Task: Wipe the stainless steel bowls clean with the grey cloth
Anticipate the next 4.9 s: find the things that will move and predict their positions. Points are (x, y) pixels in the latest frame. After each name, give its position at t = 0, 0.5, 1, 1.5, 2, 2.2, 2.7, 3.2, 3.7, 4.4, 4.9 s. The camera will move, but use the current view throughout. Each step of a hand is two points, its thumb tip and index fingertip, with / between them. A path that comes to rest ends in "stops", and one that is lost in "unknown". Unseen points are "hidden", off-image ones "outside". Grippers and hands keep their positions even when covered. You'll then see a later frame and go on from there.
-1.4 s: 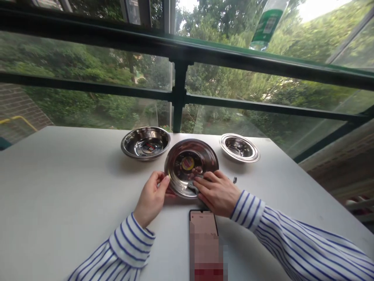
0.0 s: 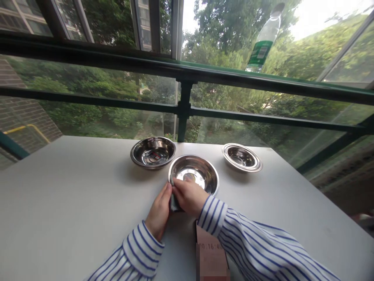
steel bowl with yellow sticker: (193, 178) (195, 179) (195, 178) (195, 178) (192, 178) (192, 176) (191, 176) (191, 180) (187, 186) (193, 190) (194, 190)
grey cloth: (175, 202) (184, 205) (178, 203) (184, 198) (196, 192) (179, 198) (181, 197) (178, 200) (203, 203) (207, 175) (203, 180)
left hand: (174, 183)/(180, 178) (175, 184)/(178, 178) (176, 186)/(174, 183) (174, 184)/(172, 187) (175, 184)/(171, 190) (175, 185)/(172, 190) (174, 183)/(171, 189) (171, 180)/(167, 187) (169, 181)/(166, 189) (176, 185)/(170, 192) (177, 184)/(172, 193)
right hand: (175, 190)/(173, 192) (178, 203)/(173, 196) (177, 198)/(173, 184) (188, 206)/(180, 198) (200, 202)/(195, 196) (187, 201)/(181, 197) (189, 204)/(183, 194) (185, 214)/(178, 199) (205, 199)/(197, 195) (210, 180)/(207, 178) (202, 180)/(205, 183)

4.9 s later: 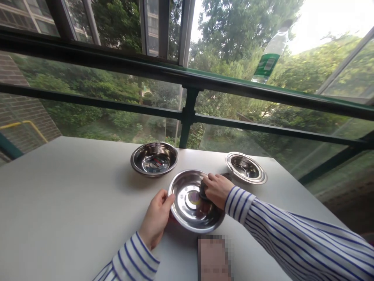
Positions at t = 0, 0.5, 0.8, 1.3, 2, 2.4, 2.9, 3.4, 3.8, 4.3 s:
grey cloth: (204, 189) (202, 193) (191, 211) (187, 212) (180, 208) (185, 215) (184, 217) (183, 207) (189, 218) (193, 219)
left hand: (178, 194)/(172, 202) (179, 194)/(174, 203) (176, 190)/(172, 199) (172, 187)/(173, 195) (179, 198)/(177, 203) (174, 196)/(173, 204) (173, 193)/(172, 202) (173, 192)/(173, 196) (173, 193)/(176, 189) (173, 196)/(174, 187)
right hand: (203, 189)/(206, 192) (203, 204)/(207, 197) (198, 218)/(197, 214) (196, 229)/(185, 213) (179, 208)/(177, 207) (187, 222)/(183, 225) (195, 227)/(188, 228) (191, 216)/(182, 216) (198, 225)/(186, 229) (205, 234)/(193, 234)

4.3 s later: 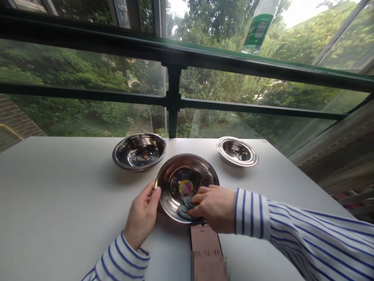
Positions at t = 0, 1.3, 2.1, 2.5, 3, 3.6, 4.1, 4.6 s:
steel bowl with yellow sticker: (187, 188) (182, 189) (184, 181) (182, 183) (180, 179) (183, 189) (186, 192) (187, 191)
grey cloth: (187, 207) (172, 210) (186, 198) (199, 175) (170, 199) (193, 164) (164, 171) (162, 175)
left hand: (164, 187)/(165, 178) (157, 182)/(156, 179) (162, 186)/(160, 193) (162, 185)/(159, 193) (162, 186)/(158, 195) (162, 184)/(158, 196) (166, 183)/(164, 192) (167, 182)/(167, 187)
right hand: (199, 219)/(187, 220) (188, 236)/(169, 217) (194, 216)/(183, 208) (199, 193)/(193, 190) (188, 221)/(171, 207) (203, 170)/(192, 164) (174, 172)/(163, 168) (170, 180)/(159, 174)

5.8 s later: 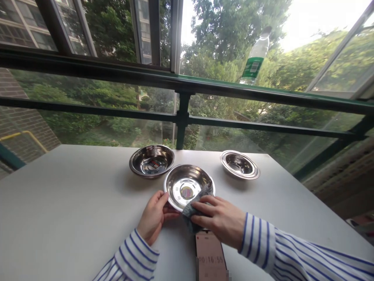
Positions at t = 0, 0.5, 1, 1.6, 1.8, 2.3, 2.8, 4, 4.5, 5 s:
steel bowl with yellow sticker: (189, 189) (189, 191) (189, 193) (188, 186) (190, 185) (192, 183) (192, 184) (199, 181) (201, 186) (200, 178)
grey cloth: (193, 211) (211, 191) (179, 168) (222, 182) (226, 204) (231, 228) (238, 229) stops
left hand: (172, 193)/(170, 198) (171, 194)/(168, 200) (172, 192)/(168, 200) (168, 188)/(169, 193) (169, 187)/(170, 190) (173, 188)/(174, 186) (172, 185)/(173, 184) (178, 181)/(179, 188) (180, 178)/(184, 185) (182, 173)/(184, 173)
right hand: (199, 224)/(189, 220) (219, 196)/(207, 191) (185, 172)/(175, 172) (230, 183)/(216, 178) (239, 210)/(222, 202) (229, 218)/(221, 207) (210, 183)/(208, 182) (217, 186)/(216, 178) (224, 185)/(221, 177) unknown

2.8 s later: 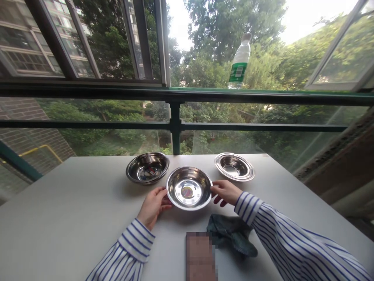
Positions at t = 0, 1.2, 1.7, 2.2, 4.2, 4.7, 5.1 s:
steel bowl with yellow sticker: (189, 188) (195, 185) (198, 190) (197, 182) (197, 192) stops
stack of steel bowls: (234, 167) (234, 167) (234, 167) (234, 167) hidden (229, 164) (220, 161)
left hand: (170, 190)/(171, 189) (174, 187)/(177, 192) (177, 183)/(181, 189) (178, 178)/(182, 178) unknown
right hand: (208, 187)/(206, 185) (215, 189)/(215, 181) (222, 188)/(220, 180) unknown

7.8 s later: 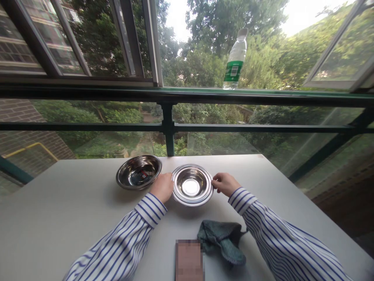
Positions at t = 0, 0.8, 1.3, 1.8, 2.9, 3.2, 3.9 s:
stack of steel bowls: (192, 184) (191, 185) (191, 185) (190, 185) (226, 171) (226, 172) (231, 170)
left hand: (172, 181)/(173, 184) (171, 180)/(173, 188) (171, 182)/(174, 187) (172, 181)/(176, 182) (209, 169)/(209, 169) unknown

